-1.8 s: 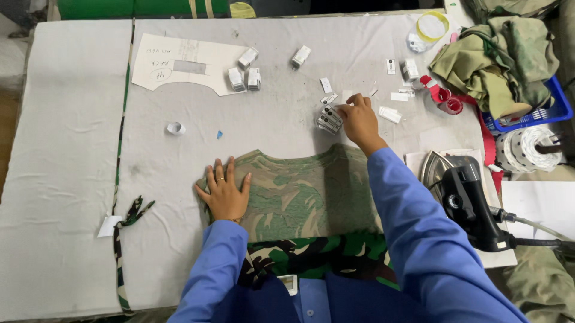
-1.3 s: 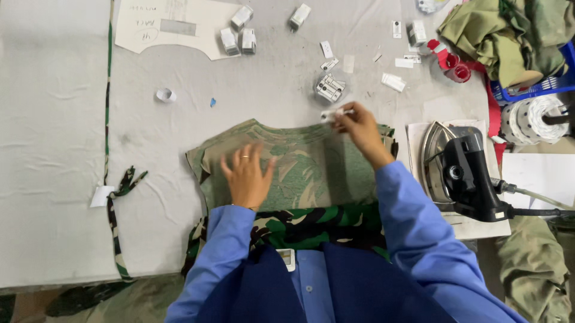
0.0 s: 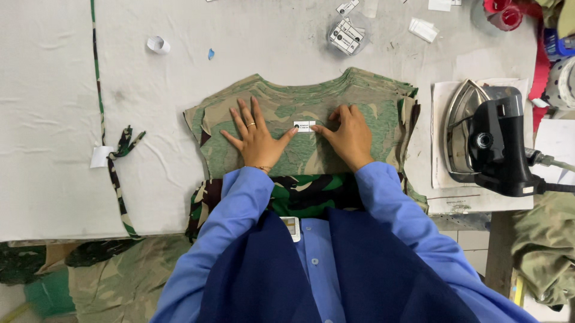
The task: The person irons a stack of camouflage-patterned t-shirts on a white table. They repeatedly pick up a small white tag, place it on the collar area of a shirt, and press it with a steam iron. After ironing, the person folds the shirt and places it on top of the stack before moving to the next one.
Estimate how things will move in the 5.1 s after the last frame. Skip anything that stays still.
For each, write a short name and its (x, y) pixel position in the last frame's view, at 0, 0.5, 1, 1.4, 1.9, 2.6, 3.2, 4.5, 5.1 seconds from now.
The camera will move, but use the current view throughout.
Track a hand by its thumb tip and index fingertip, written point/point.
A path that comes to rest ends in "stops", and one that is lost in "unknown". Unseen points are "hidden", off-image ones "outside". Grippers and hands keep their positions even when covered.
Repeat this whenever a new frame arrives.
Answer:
black steam iron: (487, 140) (487, 140) (489, 135) (416, 122) (367, 120) (496, 144) stops
camouflage t-shirt panel: hidden hidden hidden hidden hidden hidden (304, 198) (311, 141) (305, 133)
left hand: (295, 133)/(253, 99) (294, 132)/(255, 99) (242, 113)/(221, 93) (227, 105)/(216, 102) (225, 105)/(215, 101) (303, 170)/(301, 165) (306, 201)/(306, 196) (235, 96)/(237, 91) (299, 143)/(300, 121)
right hand: (313, 130)/(334, 121) (313, 130)/(334, 122) (490, 105)/(524, 99) (397, 121)/(412, 98) (341, 121)/(354, 100) (322, 216)/(324, 201) (327, 195)/(331, 192) (407, 107)/(411, 106) (328, 130)/(334, 128)

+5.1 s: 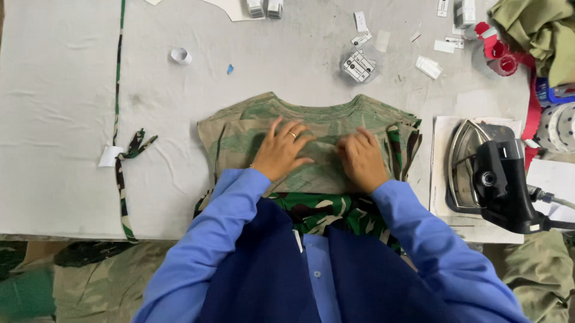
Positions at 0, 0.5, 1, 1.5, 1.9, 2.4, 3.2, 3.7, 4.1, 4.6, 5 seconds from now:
small white size tag: hidden hidden hidden hidden (375, 64) (381, 68) (320, 165) (317, 161) (314, 146) stops
camouflage t-shirt panel: (314, 160) (289, 206) (310, 202) stops
left hand: (305, 160)/(309, 139) (232, 204)/(225, 198) (249, 106)/(218, 81) (285, 141)/(271, 111) (279, 134)/(262, 106) (262, 159)/(257, 139) (231, 119)/(220, 121) (290, 160)/(289, 140) (294, 136)/(266, 108) (305, 148)/(268, 114) (305, 150)/(270, 113)
right hand: (335, 150)/(340, 148) (367, 213)/(364, 206) (340, 140)/(352, 112) (357, 71)/(365, 63) (377, 62)/(378, 60) (384, 64)/(385, 65) (319, 169)/(323, 158) (321, 165)/(322, 155) (321, 144)/(329, 138) (320, 148)/(338, 143) (321, 149)/(340, 144)

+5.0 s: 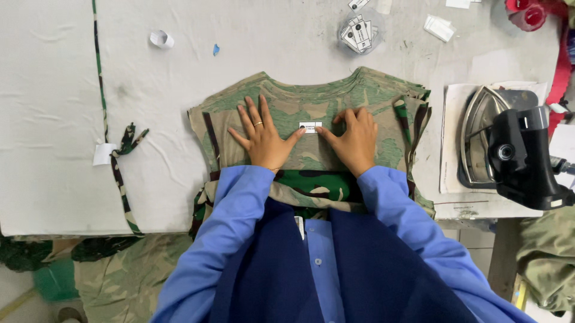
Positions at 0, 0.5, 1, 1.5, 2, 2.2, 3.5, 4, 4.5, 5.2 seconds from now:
black steam iron: (508, 149) (508, 149) (377, 131) (429, 129) (500, 151) stops
small white size tag: hidden hidden hidden hidden hidden hidden hidden (358, 34) (351, 34) (309, 131)
camouflage t-shirt panel: (310, 189) (310, 189) (310, 189) (304, 193) (309, 174) (307, 162) (307, 135) stops
left hand: (302, 133)/(261, 97) (272, 123)/(241, 98) (179, 131)/(176, 121) (287, 207)/(287, 185) (296, 168)/(294, 162) (251, 163)/(252, 149) (276, 127)/(260, 98) (274, 126)/(258, 97) (274, 126)/(259, 98) (299, 137)/(257, 103)
right hand: (319, 131)/(339, 125) (420, 115)/(445, 104) (347, 140)/(360, 112) (411, 107)/(427, 94) (344, 157)/(370, 121) (375, 156)/(375, 148) (361, 33)/(366, 35) (366, 41)/(366, 27) (355, 60)/(353, 45) (316, 134)/(339, 119)

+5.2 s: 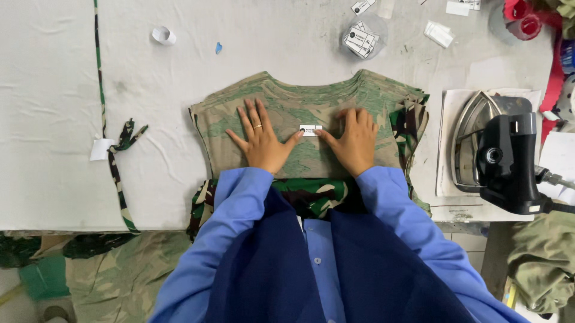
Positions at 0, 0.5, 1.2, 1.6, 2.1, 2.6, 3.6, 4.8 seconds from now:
black steam iron: (499, 154) (499, 154) (491, 143) (292, 133) (488, 145) (494, 150) stops
camouflage t-shirt panel: hidden hidden hidden hidden hidden (303, 202) (313, 140) (308, 135)
left hand: (300, 137)/(259, 103) (300, 136)/(260, 102) (195, 126)/(187, 113) (214, 130)/(212, 123) (271, 182)/(280, 178) (287, 216)/(282, 211) (247, 106)/(241, 104) (267, 119)/(245, 90)
right hand: (316, 134)/(340, 120) (317, 135)/(341, 121) (491, 116)/(519, 109) (261, 157)/(262, 126) (493, 109)/(516, 108) (322, 207)/(329, 202) (385, 108)/(394, 105) (366, 43)/(365, 40)

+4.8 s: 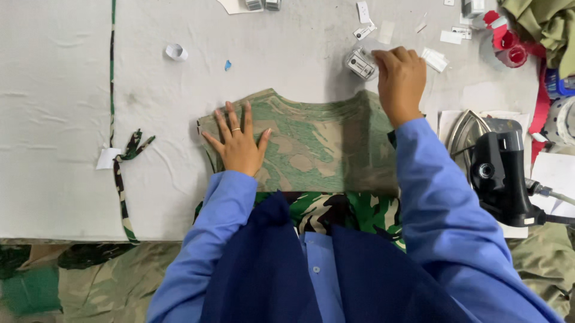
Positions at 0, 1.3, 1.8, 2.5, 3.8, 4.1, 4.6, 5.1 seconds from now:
black steam iron: (490, 169) (490, 169) (480, 164) (385, 151) (489, 168) stops
small white size tag: (367, 57) (314, 144) (313, 146) (313, 146) (313, 146) hidden hidden hidden
camouflage t-shirt panel: hidden hidden hidden hidden (313, 177) (313, 153) stops
left hand: (273, 133)/(253, 105) (302, 149)/(276, 113) (244, 119)/(231, 107) (231, 115)/(229, 111) (266, 171)/(267, 170) (261, 134)/(248, 130) (260, 115)/(248, 105) (267, 122)/(243, 93)
right hand: (370, 66)/(368, 63) (327, 145)/(346, 136) (461, 133)/(479, 131) (358, 140)/(373, 126) (359, 182)/(361, 172) (374, 131)/(383, 125) (381, 121)/(392, 113) (384, 93)/(403, 71)

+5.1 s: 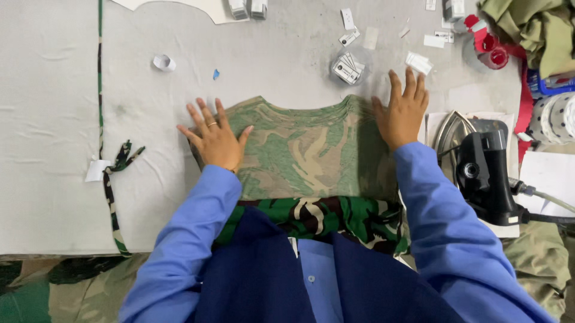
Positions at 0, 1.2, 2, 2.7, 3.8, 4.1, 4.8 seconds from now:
small white size tag: hidden hidden (349, 66) (348, 66) (303, 148) stops
left hand: (255, 129)/(230, 101) (272, 144)/(255, 115) (272, 145)/(255, 115) (272, 144)/(255, 115) (294, 154)/(257, 120) (294, 157)/(257, 120) (255, 135)/(235, 112)
right hand: (370, 97)/(388, 75) (352, 74)/(350, 64) (350, 72)/(353, 65) (358, 74)/(351, 68) (312, 156)/(332, 144) (311, 157)/(333, 144) (466, 131)/(490, 126)

